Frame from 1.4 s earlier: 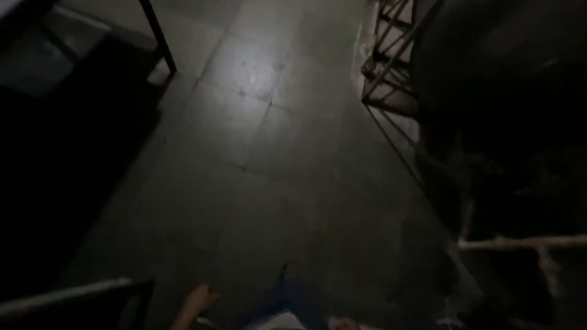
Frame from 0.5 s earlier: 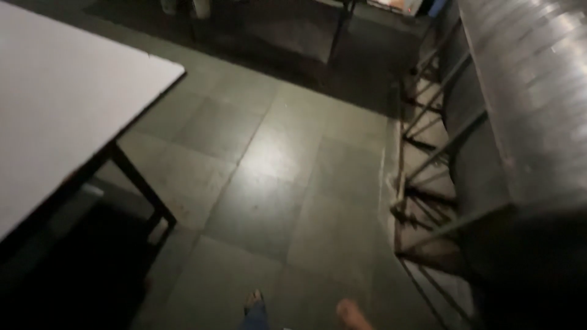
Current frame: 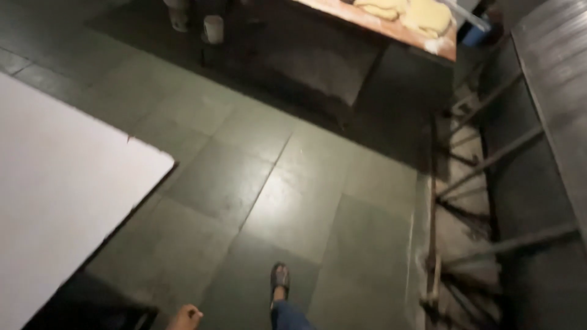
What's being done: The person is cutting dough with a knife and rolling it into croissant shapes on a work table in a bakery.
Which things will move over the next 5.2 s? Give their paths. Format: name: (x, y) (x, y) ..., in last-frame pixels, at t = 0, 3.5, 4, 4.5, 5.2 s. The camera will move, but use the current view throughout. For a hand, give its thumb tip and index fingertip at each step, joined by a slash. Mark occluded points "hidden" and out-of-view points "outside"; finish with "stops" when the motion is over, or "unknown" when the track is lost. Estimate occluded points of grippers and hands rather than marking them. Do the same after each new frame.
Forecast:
right hand: (342, 310)/(343, 315) outside outside outside outside

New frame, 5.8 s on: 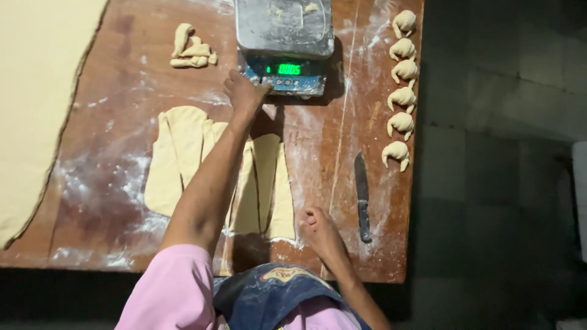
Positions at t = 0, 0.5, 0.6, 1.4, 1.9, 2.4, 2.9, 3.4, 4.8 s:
dough triangle for a croissant: (282, 200) (282, 200) (282, 200) (282, 200) (291, 206) (327, 142) (268, 1) outside outside
small curled dough scrap: (182, 37) (182, 37) (182, 37) (182, 37) (182, 37) (182, 37) (183, 35) (184, 33) (138, 62)
small flat dough scrap: (196, 50) (196, 50) (196, 50) (196, 50) (196, 50) (196, 50) (196, 50) (196, 50) (275, 21)
left hand: (270, 86)/(234, 73) (263, 85)/(225, 72) (256, 94)/(218, 75) (275, 244)/(270, 241) (285, 217)/(281, 216) (319, 124)/(319, 115) outside (186, 37)/(172, 30) (260, 24)/outside
right hand: (304, 222)/(309, 212) (299, 218)/(305, 211) (300, 222)/(305, 214) (286, 224)/(295, 223) (301, 229)/(305, 220) (349, 155)/(314, 153) (331, 36)/(330, 42) (305, 126)/(302, 125) (273, 27)/(276, 19)

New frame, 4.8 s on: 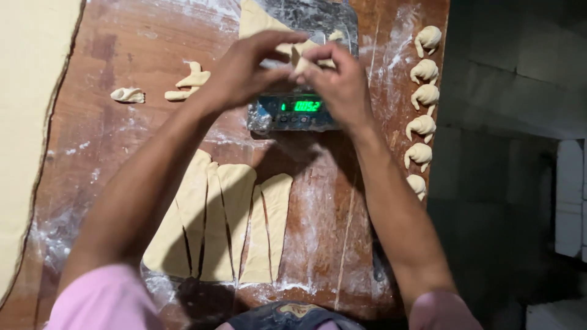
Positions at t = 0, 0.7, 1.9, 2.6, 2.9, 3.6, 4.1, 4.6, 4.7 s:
black-handled knife: (378, 268) (378, 268) (378, 268) (393, 270) (444, 313) (459, 320) (393, 300) (370, 283) (372, 293)
dough triangle for a croissant: (275, 32) (296, 39) (298, 42) (320, 53) (401, 146) (376, 194) (383, 224) (388, 233) (386, 233)
small flat dough scrap: (301, 59) (297, 44) hidden hidden hidden hidden hidden hidden hidden
left hand: (290, 73)/(297, 39) (269, 54)/(271, 43) (265, 25)/(244, 5) (281, 9)/outside (394, 97)/(398, 70) (355, 205)/(349, 195) (350, 247)/(349, 236) (360, 254)/(356, 250) (360, 253)/(355, 249)
right hand: (303, 72)/(305, 61) (320, 62)/(307, 46) (368, 270)/(387, 250) (366, 271)/(373, 267) (386, 288)/(387, 267) (410, 302)/(409, 292) (368, 293)/(372, 282) (349, 287)/(358, 279) (354, 298)/(360, 292)

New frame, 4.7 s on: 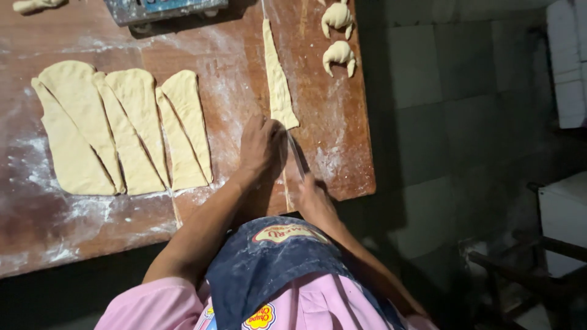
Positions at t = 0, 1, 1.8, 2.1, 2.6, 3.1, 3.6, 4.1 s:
black-handled knife: (302, 167) hidden hidden hidden hidden (337, 144) stops
dough triangle for a croissant: (278, 85) (276, 79) (275, 76) (275, 75) (273, 67) (272, 106) (271, 96) (269, 83)
left hand: (283, 133)/(277, 130) (271, 118)/(267, 111) (263, 106)/(263, 97) (264, 111)/(266, 99) (270, 115)/(270, 84) (263, 140)/(264, 118) (284, 116)/(251, 76) (282, 109)/(248, 71)
right hand: (301, 188)/(308, 182) (292, 115)/(294, 110) (294, 96)/(296, 87) (288, 105)/(291, 93) (289, 109)/(287, 82) (287, 131)/(284, 114) (277, 115)/(287, 77) (267, 105)/(284, 70)

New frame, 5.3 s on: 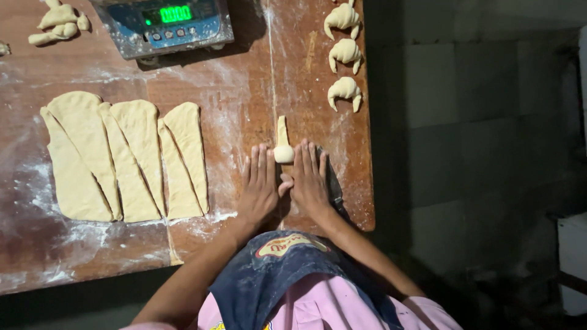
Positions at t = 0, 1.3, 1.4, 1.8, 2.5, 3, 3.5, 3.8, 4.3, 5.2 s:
black-handled knife: (336, 194) (336, 194) (336, 194) (336, 194) (336, 194) (336, 194) (316, 197) (317, 193) (305, 172) (310, 167)
dough triangle for a croissant: (283, 150) (279, 110) (279, 107) (280, 109) (346, 125) stops
dough triangle for a croissant: (188, 144) (188, 144) (188, 144) (188, 144) (188, 144) (188, 144) (192, 144) (198, 154) outside outside
left hand: (290, 182)/(269, 151) (291, 137)/(261, 101) (289, 131)/(260, 97) (268, 113)/(265, 103) (340, 136)/(336, 124) (306, 137)/(300, 124) (185, 115)/(177, 106) (194, 133)/(189, 120) outside outside
right hand: (284, 174)/(301, 146) (275, 131)/(297, 101) (277, 125)/(299, 96) (289, 121)/(294, 98) (354, 134)/(356, 114) (354, 160)/(364, 141) (323, 207)/(325, 181) (323, 208)/(330, 180) (306, 186)/(313, 171) (309, 183)/(320, 170)

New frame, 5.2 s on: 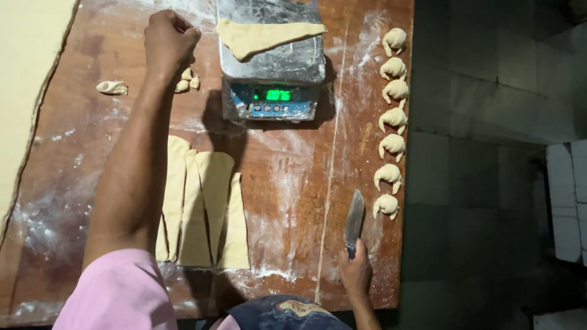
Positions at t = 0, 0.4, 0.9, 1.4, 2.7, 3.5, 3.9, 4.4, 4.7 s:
black-handled knife: (352, 237) (352, 238) (353, 239) (330, 231) (306, 221) stops
small tapered dough scrap: hidden hidden hidden (179, 74) (240, 71) (271, 36) hidden hidden hidden
left hand: (195, 29)/(191, 33) (204, 27)/(197, 27) (199, 35)/(191, 26) (178, 82)/(170, 71) (229, 55)/(228, 50) (240, 50)/(243, 36) (235, 59)/(234, 44) (221, 51)/(218, 21) (211, 33)/(202, 6)
right hand: (345, 250)/(355, 239) (345, 249)/(355, 239) (346, 250)/(354, 239) (328, 247)/(334, 232) (242, 70)/(241, 61) (297, 40)/(284, 30) (280, 53)/(257, 31) (318, 53)/(316, 13) (318, 166)/(317, 152)

